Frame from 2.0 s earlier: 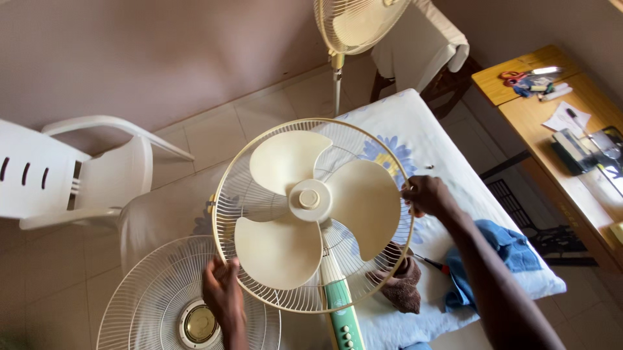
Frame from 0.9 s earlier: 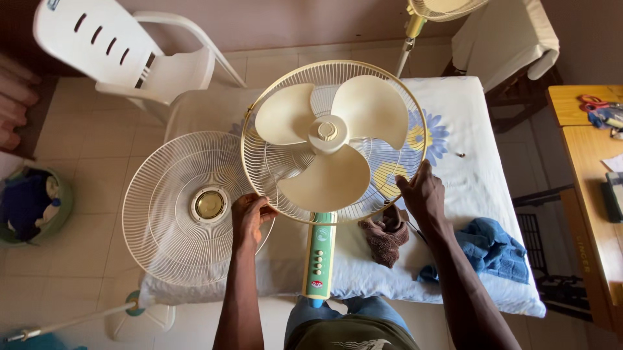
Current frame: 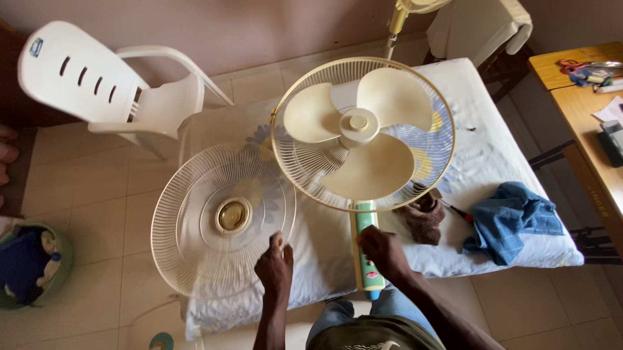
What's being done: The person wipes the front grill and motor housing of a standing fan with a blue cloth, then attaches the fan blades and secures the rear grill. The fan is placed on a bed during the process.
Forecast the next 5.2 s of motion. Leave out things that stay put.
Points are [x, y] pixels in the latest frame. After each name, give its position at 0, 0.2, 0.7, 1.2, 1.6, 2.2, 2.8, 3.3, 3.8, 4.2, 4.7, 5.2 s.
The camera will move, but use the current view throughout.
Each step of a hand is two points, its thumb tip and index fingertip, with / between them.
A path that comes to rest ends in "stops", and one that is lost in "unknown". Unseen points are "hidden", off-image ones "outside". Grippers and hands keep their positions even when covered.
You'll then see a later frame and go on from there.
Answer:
round wire front grill with gold hub: [230, 217] [215, 211] [197, 208] [173, 117] [278, 104] [373, 102] [382, 127] [361, 67] [366, 136] [356, 98] [359, 115] [359, 119]
left hand: [287, 245]/[282, 239] [257, 233]/[256, 226] [207, 231]/[206, 225] [50, 283]/[75, 269] [162, 206]/[166, 206] [262, 140]/[276, 142] [269, 129]/[281, 128] [301, 169]/[315, 161] [251, 104]/[255, 121] [263, 137]/[267, 131] [278, 130]/[273, 126] [288, 128]/[283, 131]
right hand: [362, 237]/[362, 238] [314, 255]/[316, 249] [270, 254]/[274, 245] [276, 175]/[275, 161] [425, 91]/[402, 74] [528, 66]/[486, 78] [499, 63]/[490, 74] [484, 105]/[468, 112] [499, 69]/[467, 87] [472, 118]/[463, 130] [459, 101]/[466, 98] [435, 116]/[456, 110]

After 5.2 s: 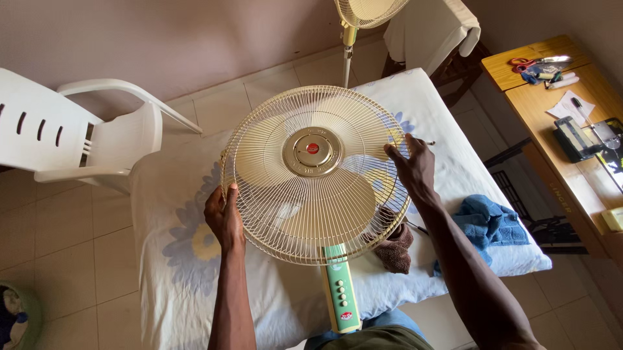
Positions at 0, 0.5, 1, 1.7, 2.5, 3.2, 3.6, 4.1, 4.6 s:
cream fan with green control column: [314, 173] [314, 173] [320, 170] [317, 174] [318, 175] [319, 173] [318, 170] [327, 176] [324, 177]
left hand: [232, 185]/[230, 185] [224, 185]/[229, 182] [224, 187]/[226, 179] [252, 219]/[246, 210] [264, 230]/[258, 222] [376, 240]/[365, 202] [308, 214]/[278, 194] [242, 153]/[228, 151] [240, 145]/[241, 152]
right hand: [385, 148]/[406, 137] [396, 138]/[403, 130] [411, 144]/[404, 138] [418, 153]/[401, 155] [400, 195]/[394, 190] [390, 194]/[392, 184] [396, 171]/[395, 168] [393, 114]/[395, 123] [386, 112]/[389, 112]

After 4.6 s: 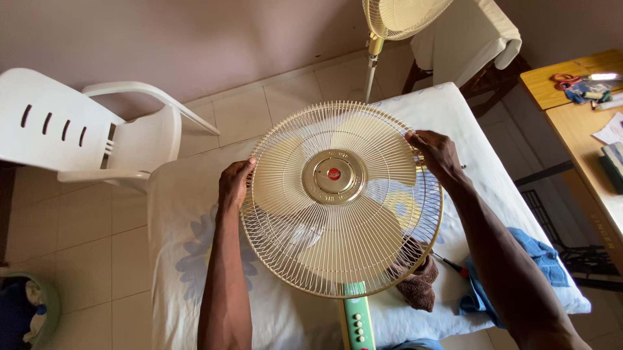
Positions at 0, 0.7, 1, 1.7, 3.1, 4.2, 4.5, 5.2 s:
round wire front grill with gold hub: [335, 179] [333, 175] [338, 178] [340, 192] [336, 203] [335, 192] [338, 189] [342, 200]
cream fan with green control column: [340, 199] [337, 197] [339, 200] [341, 214] [339, 224] [339, 213] [342, 209] [342, 221]
left hand: [252, 159]/[252, 164] [240, 201]/[251, 194] [246, 216]/[256, 206] [246, 241]/[254, 224] [277, 259]/[235, 245] [242, 248]/[245, 241] [243, 246]/[248, 240] [246, 248]/[253, 243]
right hand: [413, 134]/[415, 132] [418, 213]/[432, 200] [422, 215]/[432, 201] [431, 231]/[443, 211] [421, 229]/[454, 199] [449, 234]/[438, 227] [448, 233]/[450, 218] [280, 244]/[274, 227]

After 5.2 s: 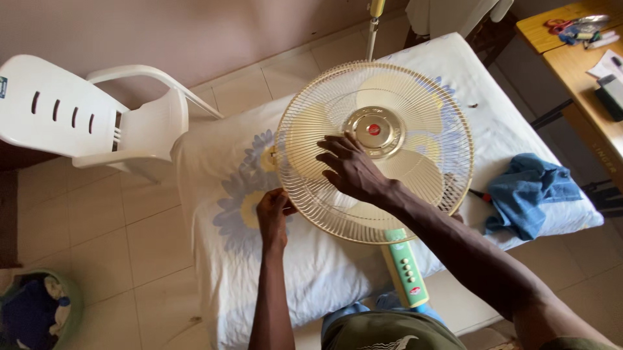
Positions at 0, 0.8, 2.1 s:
left hand: [284, 191]/[287, 189] [299, 201]/[300, 185] [281, 184]/[281, 178]
right hand: [323, 173]/[317, 159] [321, 164]/[322, 145] [476, 158]/[470, 156]

